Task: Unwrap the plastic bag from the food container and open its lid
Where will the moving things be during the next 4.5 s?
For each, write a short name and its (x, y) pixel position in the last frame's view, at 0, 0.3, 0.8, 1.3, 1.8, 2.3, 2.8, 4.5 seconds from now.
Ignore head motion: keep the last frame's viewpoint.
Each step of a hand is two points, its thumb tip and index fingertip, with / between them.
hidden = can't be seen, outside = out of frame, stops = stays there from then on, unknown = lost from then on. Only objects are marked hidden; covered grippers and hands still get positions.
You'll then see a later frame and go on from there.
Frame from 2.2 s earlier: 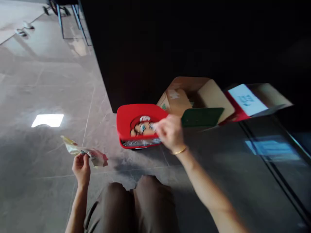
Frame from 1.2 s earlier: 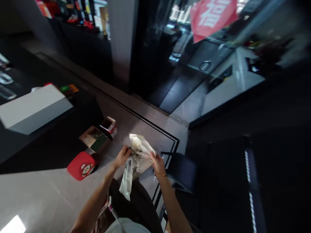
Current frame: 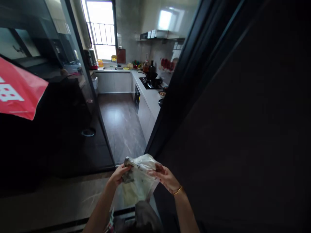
translucent plastic bag: (138, 178) (136, 128) (128, 98) (122, 83) (112, 75) (111, 70) (108, 68) (101, 68)
right hand: (153, 172)/(151, 165) (142, 114)/(142, 116) (134, 91)/(134, 92) (130, 79)/(130, 81) (115, 71)/(115, 73) (112, 68)/(113, 70) (111, 67)/(112, 68) (102, 66)/(103, 67)

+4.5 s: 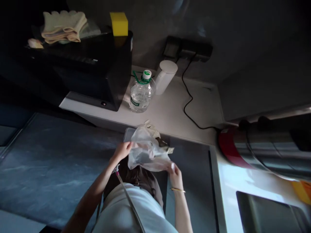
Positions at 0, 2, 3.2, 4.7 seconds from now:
translucent plastic bag: (149, 150) (145, 144) (140, 141) (139, 140)
left hand: (134, 143)/(133, 149) (132, 129)/(135, 131) (135, 129)/(137, 131) (132, 146)/(130, 145)
right hand: (165, 160)/(164, 160) (163, 141)/(160, 143) (145, 137)/(144, 135) (142, 146)/(141, 146)

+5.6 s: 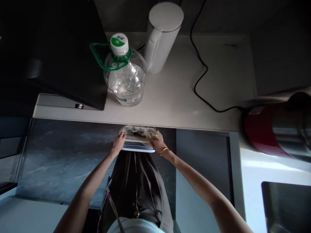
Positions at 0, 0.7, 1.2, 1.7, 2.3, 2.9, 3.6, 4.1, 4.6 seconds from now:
translucent plastic bag: (140, 135) (140, 136) (141, 136) (140, 135) (138, 135) (139, 136) (147, 150) stops
white bin lid: (138, 150) (138, 150) (138, 150) (138, 150) (138, 150) (138, 150) (138, 150) (136, 150) (138, 139)
right hand: (151, 143)/(150, 142) (147, 143)/(144, 145) (149, 145)/(146, 147) (148, 142)/(147, 141) (152, 144)/(149, 138) (151, 142)/(148, 139) outside (261, 227)/(254, 214) (188, 179)/(184, 172)

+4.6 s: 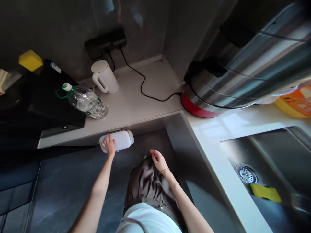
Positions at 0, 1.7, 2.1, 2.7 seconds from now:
translucent plastic bag: (130, 137) (130, 137) (115, 138) (114, 138)
white bin lid: (117, 141) (117, 150) (115, 147) (115, 147)
left hand: (114, 140)/(111, 135) (121, 158)/(122, 157) (114, 158)/(115, 157) (106, 149)/(103, 146)
right hand: (153, 155)/(150, 152) (139, 148)/(135, 145) (125, 142)/(126, 144) (130, 143)/(125, 142)

